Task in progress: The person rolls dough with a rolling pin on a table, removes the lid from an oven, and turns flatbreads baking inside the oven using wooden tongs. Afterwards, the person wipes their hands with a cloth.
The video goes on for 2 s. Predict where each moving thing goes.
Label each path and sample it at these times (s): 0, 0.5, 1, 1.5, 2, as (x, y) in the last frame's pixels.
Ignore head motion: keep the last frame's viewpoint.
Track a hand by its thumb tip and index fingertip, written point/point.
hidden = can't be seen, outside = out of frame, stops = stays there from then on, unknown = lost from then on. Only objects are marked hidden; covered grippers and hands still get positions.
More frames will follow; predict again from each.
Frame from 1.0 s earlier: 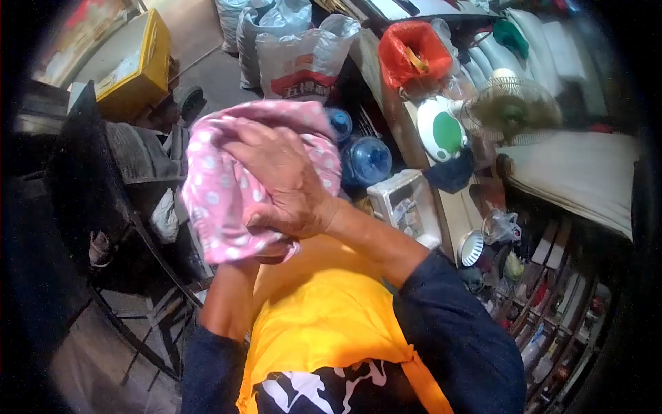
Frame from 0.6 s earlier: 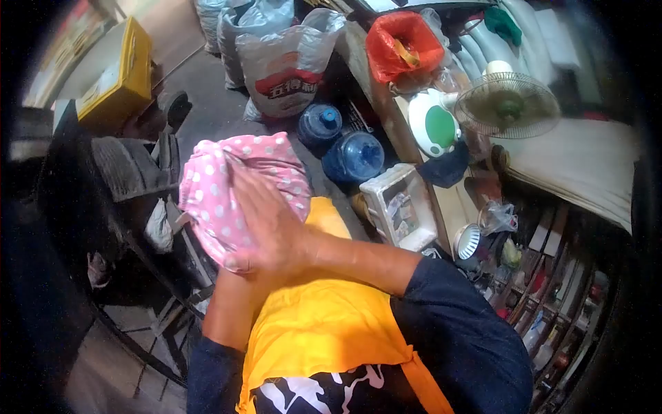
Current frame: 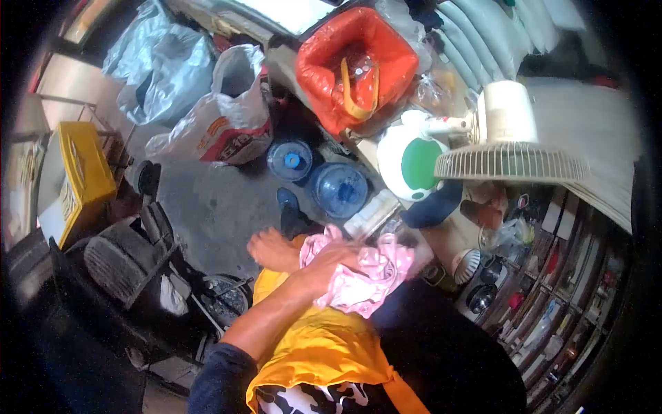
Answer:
pink polka-dot cloth: (360, 273) (251, 220) (277, 207) (319, 192) (373, 192)
left hand: (346, 277)/(357, 259) (280, 199)/(271, 192) (278, 195)/(275, 178) (324, 211)/(319, 195) (422, 117)/(427, 103)
right hand: (272, 263)/(267, 251) (266, 239)/(259, 232) (273, 194)/(266, 175) (322, 189)/(324, 175) (374, 204)/(382, 190)

